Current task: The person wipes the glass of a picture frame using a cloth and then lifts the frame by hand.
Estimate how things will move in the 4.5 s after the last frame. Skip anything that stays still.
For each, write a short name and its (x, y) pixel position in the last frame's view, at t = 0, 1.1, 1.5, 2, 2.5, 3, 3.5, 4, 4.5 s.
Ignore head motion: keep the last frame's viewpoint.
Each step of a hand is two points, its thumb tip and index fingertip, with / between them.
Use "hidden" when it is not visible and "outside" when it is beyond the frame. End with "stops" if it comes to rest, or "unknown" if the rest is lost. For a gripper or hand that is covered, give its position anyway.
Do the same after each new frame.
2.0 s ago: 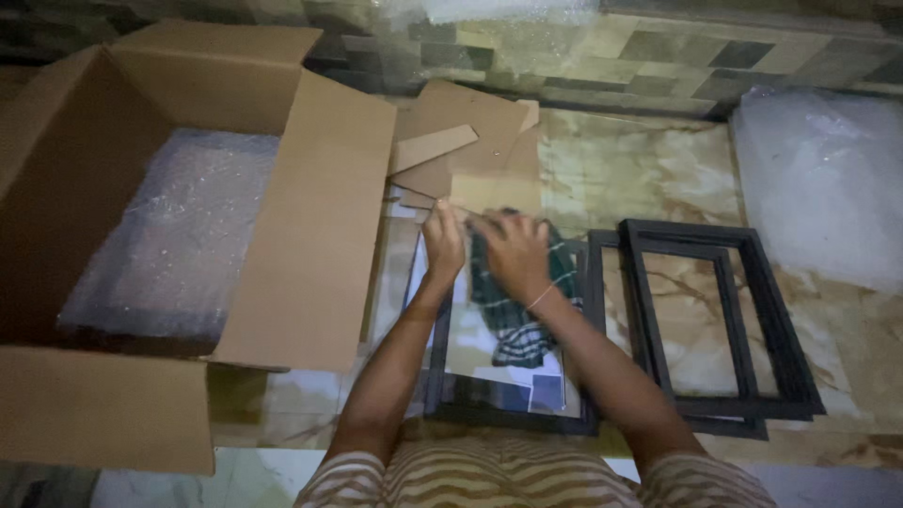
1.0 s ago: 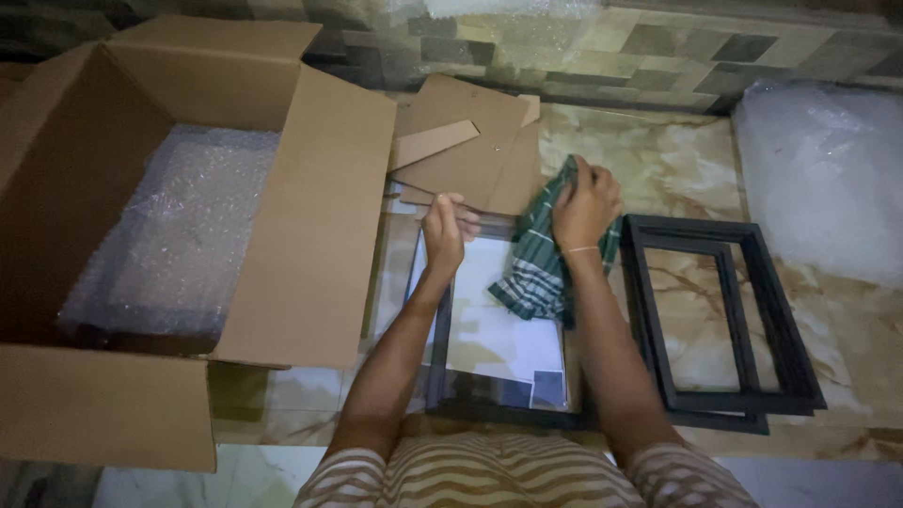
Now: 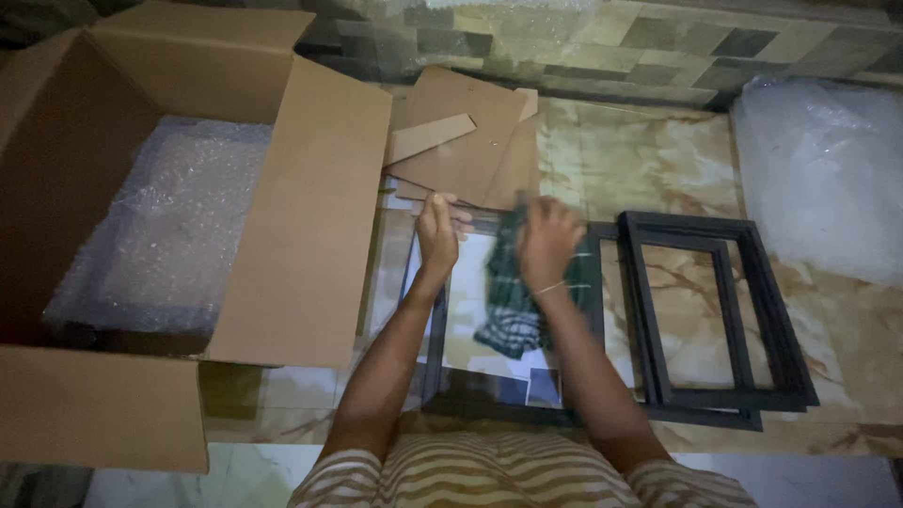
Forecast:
green plaid cloth: (529, 278) (506, 268) (546, 239) (512, 235) (535, 286) (542, 230) (498, 241) (520, 279) (499, 235)
left hand: (436, 197)/(456, 202) (441, 193)/(455, 195) (440, 192)/(465, 199) (441, 191)/(461, 203) (452, 196)/(470, 205) (428, 191)/(455, 200) (434, 192)/(453, 188) (437, 189)/(458, 196) (442, 187)/(448, 179)
right hand: (527, 229)/(529, 205) (470, 211)/(459, 189) (550, 177)/(559, 154) (474, 177)/(479, 153) (498, 230)/(501, 213) (542, 166)/(547, 144) (460, 181)/(456, 160) (496, 223)/(499, 200) (446, 182)/(444, 157)

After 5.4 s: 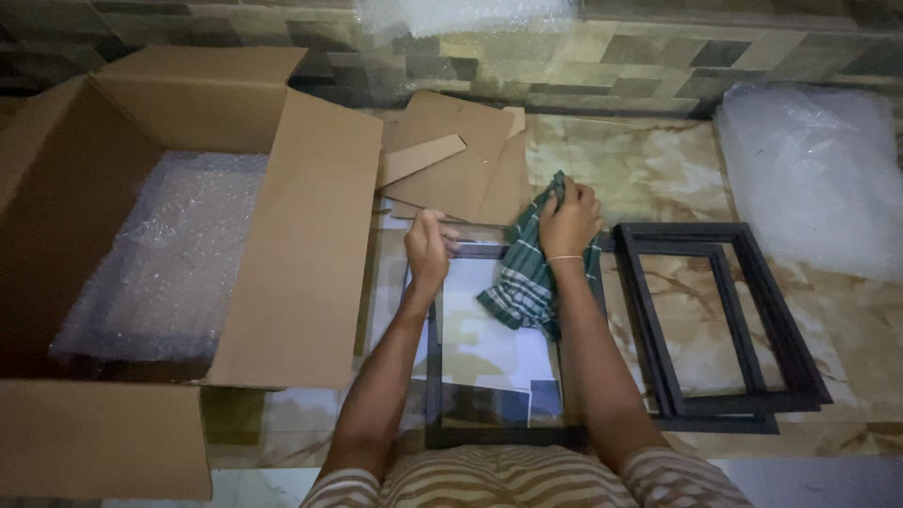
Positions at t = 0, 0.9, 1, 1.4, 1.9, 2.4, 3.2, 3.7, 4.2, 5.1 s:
green plaid cloth: (539, 261) (506, 299) (513, 284) (505, 278) (523, 298) (521, 311) (544, 284) (492, 270) (537, 298) (531, 299)
right hand: (554, 200)/(565, 182) (465, 252)/(459, 232) (490, 230)/(493, 207) (491, 220)/(500, 200) (486, 254)/(482, 231) (502, 259)/(508, 237) (536, 225)/(547, 207) (444, 216)/(444, 193) (522, 252)/(529, 237) (508, 255)/(514, 237)

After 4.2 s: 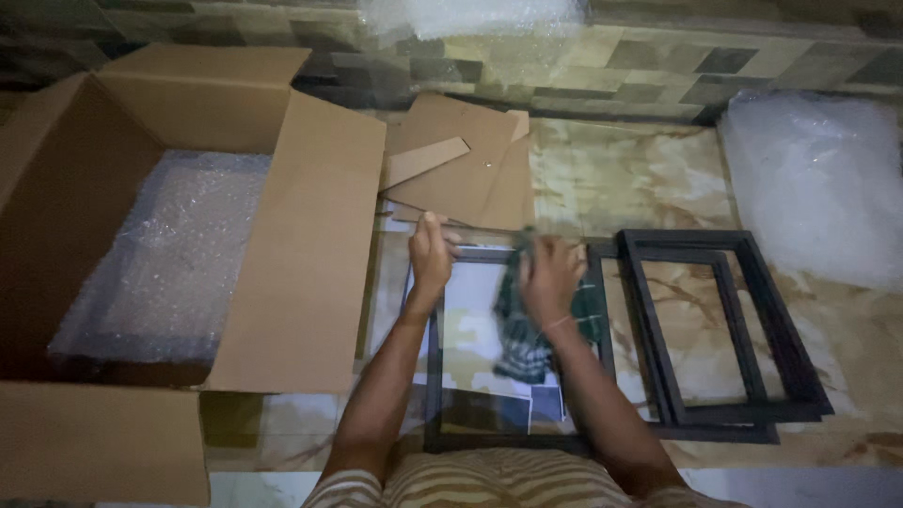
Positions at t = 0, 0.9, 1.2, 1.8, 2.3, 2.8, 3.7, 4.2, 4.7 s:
green plaid cloth: (540, 303) (534, 304) (501, 297) (544, 310) (503, 264) (524, 311) (593, 324) (576, 326) (570, 321)
left hand: (428, 216)/(448, 224) (430, 219)/(446, 224) (431, 218)/(442, 220) (431, 222)/(446, 225) (431, 223)/(443, 225) (435, 216)/(446, 224) (434, 215)/(453, 224) (432, 226)/(441, 233) (446, 258)/(449, 243)
right hand: (525, 257)/(533, 242) (511, 259)/(518, 241) (446, 250)/(446, 232) (527, 268)/(533, 243) (470, 204)/(474, 183) (496, 262)/(500, 241) (577, 246)/(581, 244) (569, 247)/(574, 249) (568, 241)/(575, 246)

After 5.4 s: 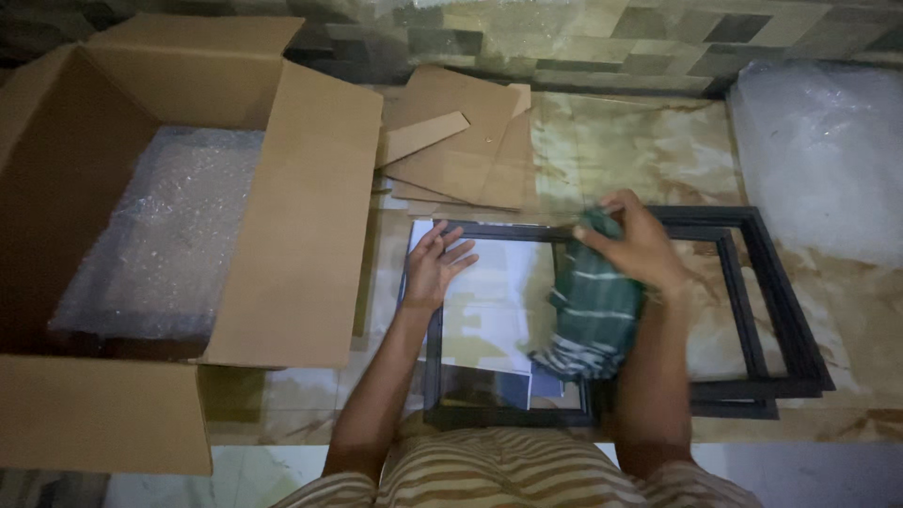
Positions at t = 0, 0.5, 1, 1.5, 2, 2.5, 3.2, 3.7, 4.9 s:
green plaid cloth: (593, 299) (513, 274) (532, 285) (492, 292) (500, 277) (526, 287) (525, 299) (493, 288) (541, 294)
left hand: (439, 238)/(443, 222) (428, 231)/(442, 222) (418, 229)/(445, 224) (404, 230)/(439, 221) (403, 230)/(438, 219) (403, 233)/(441, 223) (403, 233)/(442, 224) (406, 232)/(434, 225) (439, 240)/(439, 225)
right hand: (580, 229)/(602, 205) (474, 228)/(480, 201) (514, 238)/(499, 217) (437, 283)/(433, 249) (458, 231)/(469, 206) (489, 245)/(494, 220) (482, 258)/(483, 235) (441, 255)/(440, 234) (514, 249)/(512, 225)

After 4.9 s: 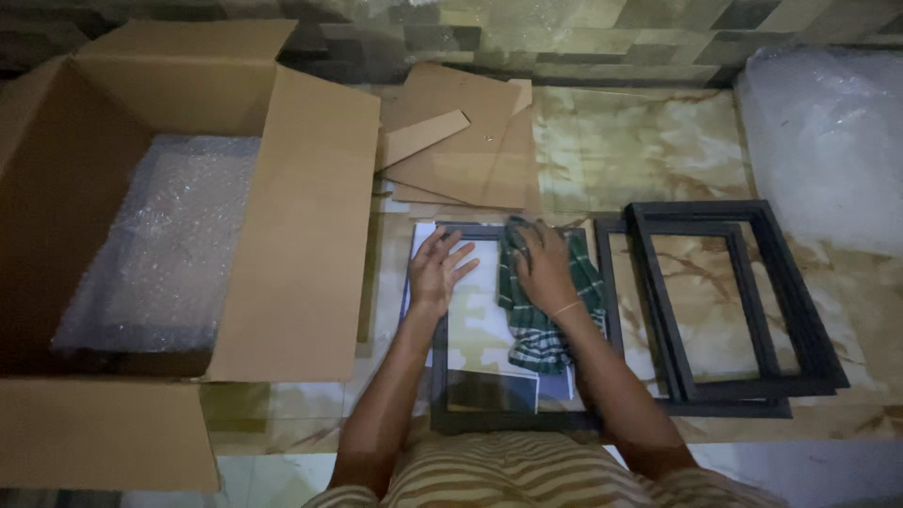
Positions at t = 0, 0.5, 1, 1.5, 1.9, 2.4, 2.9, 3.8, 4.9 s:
green plaid cloth: (547, 296) (547, 305) (557, 325) (551, 249) (538, 231) (557, 304) (530, 229) (528, 241) (491, 253)
right hand: (519, 251)/(517, 227) (517, 247)/(519, 228) (539, 284)/(535, 261) (542, 198)/(542, 172) (529, 190)/(516, 166) (547, 278)/(533, 248) (524, 191)/(513, 166) (520, 200)/(508, 173) (451, 231)/(445, 208)

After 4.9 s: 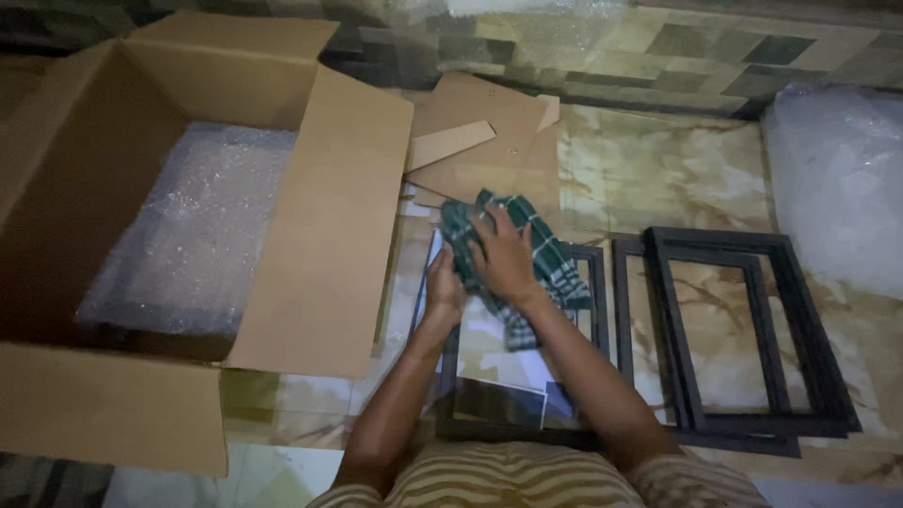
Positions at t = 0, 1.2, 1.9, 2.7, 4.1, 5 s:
green plaid cloth: (511, 264) (547, 317) (535, 306) (540, 295) (516, 224) (499, 245)
left hand: (447, 246)/(451, 236) (457, 250)/(462, 238) (461, 251)/(460, 237) (468, 245)/(465, 235) stops
right hand: (473, 239)/(469, 216) (512, 288)/(514, 267) (496, 288)/(500, 263) (518, 275)/(505, 245) (495, 183)/(489, 161) (464, 208)/(458, 186)

